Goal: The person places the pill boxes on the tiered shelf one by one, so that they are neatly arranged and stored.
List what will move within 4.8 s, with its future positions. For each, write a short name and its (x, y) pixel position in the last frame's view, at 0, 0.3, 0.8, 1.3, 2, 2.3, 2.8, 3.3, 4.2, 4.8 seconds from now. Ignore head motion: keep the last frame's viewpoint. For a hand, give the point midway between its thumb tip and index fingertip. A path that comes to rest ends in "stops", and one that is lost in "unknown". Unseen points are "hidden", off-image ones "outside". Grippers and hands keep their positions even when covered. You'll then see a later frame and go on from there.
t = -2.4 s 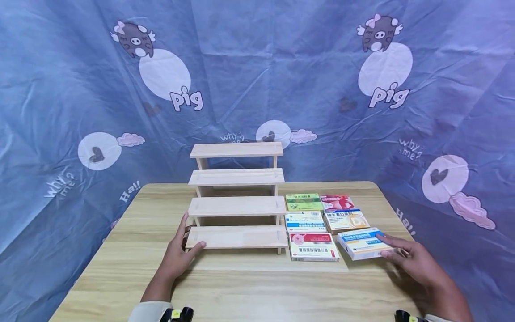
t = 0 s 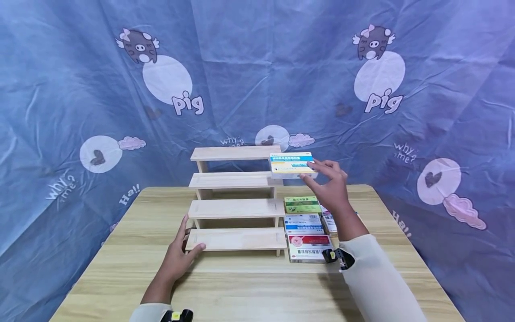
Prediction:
white, blue and yellow pill box: (293, 165) (281, 157) (255, 150) (236, 148) (223, 147) (221, 149) stops
right hand: (313, 170) (300, 162) (272, 154) (251, 151) (237, 149) (233, 151) (234, 151) (241, 150) (271, 164) (296, 179)

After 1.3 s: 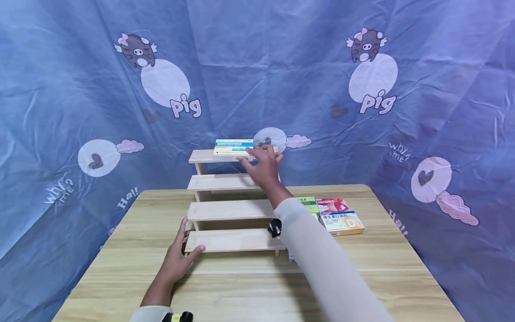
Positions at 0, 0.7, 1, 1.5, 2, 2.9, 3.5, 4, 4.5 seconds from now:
white, blue and yellow pill box: (234, 149) (221, 149) (219, 151) stops
right hand: (248, 152) (235, 150) (231, 153) (232, 153) (239, 152) (269, 165) (293, 179) (321, 190) (339, 203)

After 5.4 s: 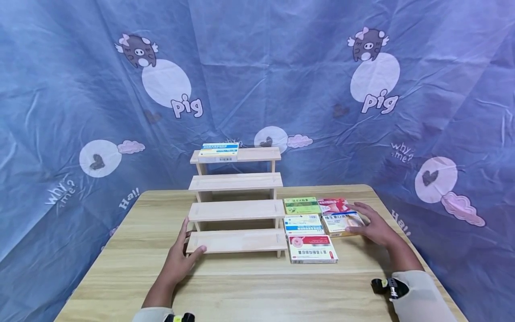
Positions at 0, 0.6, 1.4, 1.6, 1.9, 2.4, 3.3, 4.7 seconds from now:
orange and white pill box: (344, 224) (343, 223) (346, 224) (346, 225) (347, 225) (347, 225) (353, 212) (336, 178)
right hand: (356, 220) (359, 226) (359, 227) (360, 228) (361, 227) (363, 227) (368, 215) (352, 181)

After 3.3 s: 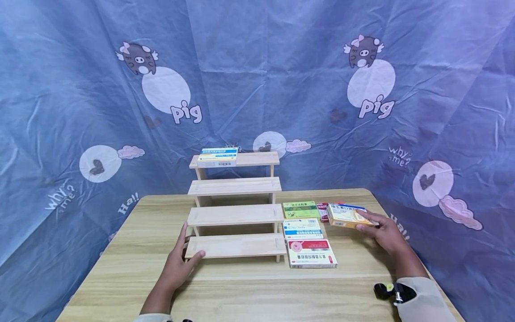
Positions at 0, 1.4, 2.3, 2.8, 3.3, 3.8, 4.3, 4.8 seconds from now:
orange and white pill box: (349, 216) (332, 180) (311, 156) (295, 152) (274, 151) (264, 152) (259, 153) (257, 155)
right hand: (367, 219) (350, 185) (327, 157) (310, 152) (288, 150) (277, 152) (272, 152) (271, 153)

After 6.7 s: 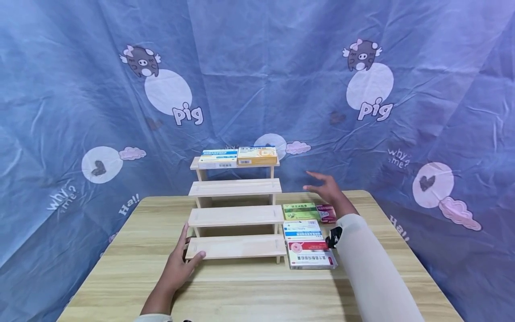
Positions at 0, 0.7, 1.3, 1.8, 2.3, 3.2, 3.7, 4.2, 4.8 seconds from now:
red pill box: (327, 213) (327, 213) (327, 213) (327, 213) (330, 208) (330, 209) (331, 210) (334, 205) (333, 196)
right hand: (313, 180) (336, 190) (348, 205) (352, 213) (351, 215) (350, 218) (351, 218) (354, 215) (354, 208)

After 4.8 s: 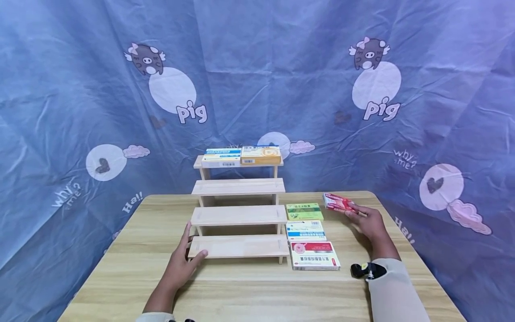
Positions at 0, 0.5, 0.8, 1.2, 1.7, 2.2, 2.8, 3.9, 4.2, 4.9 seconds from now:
red pill box: (340, 203) (335, 195) (332, 188) (322, 185) (307, 183) (294, 183) (269, 186) (229, 184) (223, 183) (214, 186)
right hand: (358, 209) (354, 200) (350, 194) (341, 190) (325, 187) (309, 187) (284, 190) (241, 186) (234, 186) (225, 187)

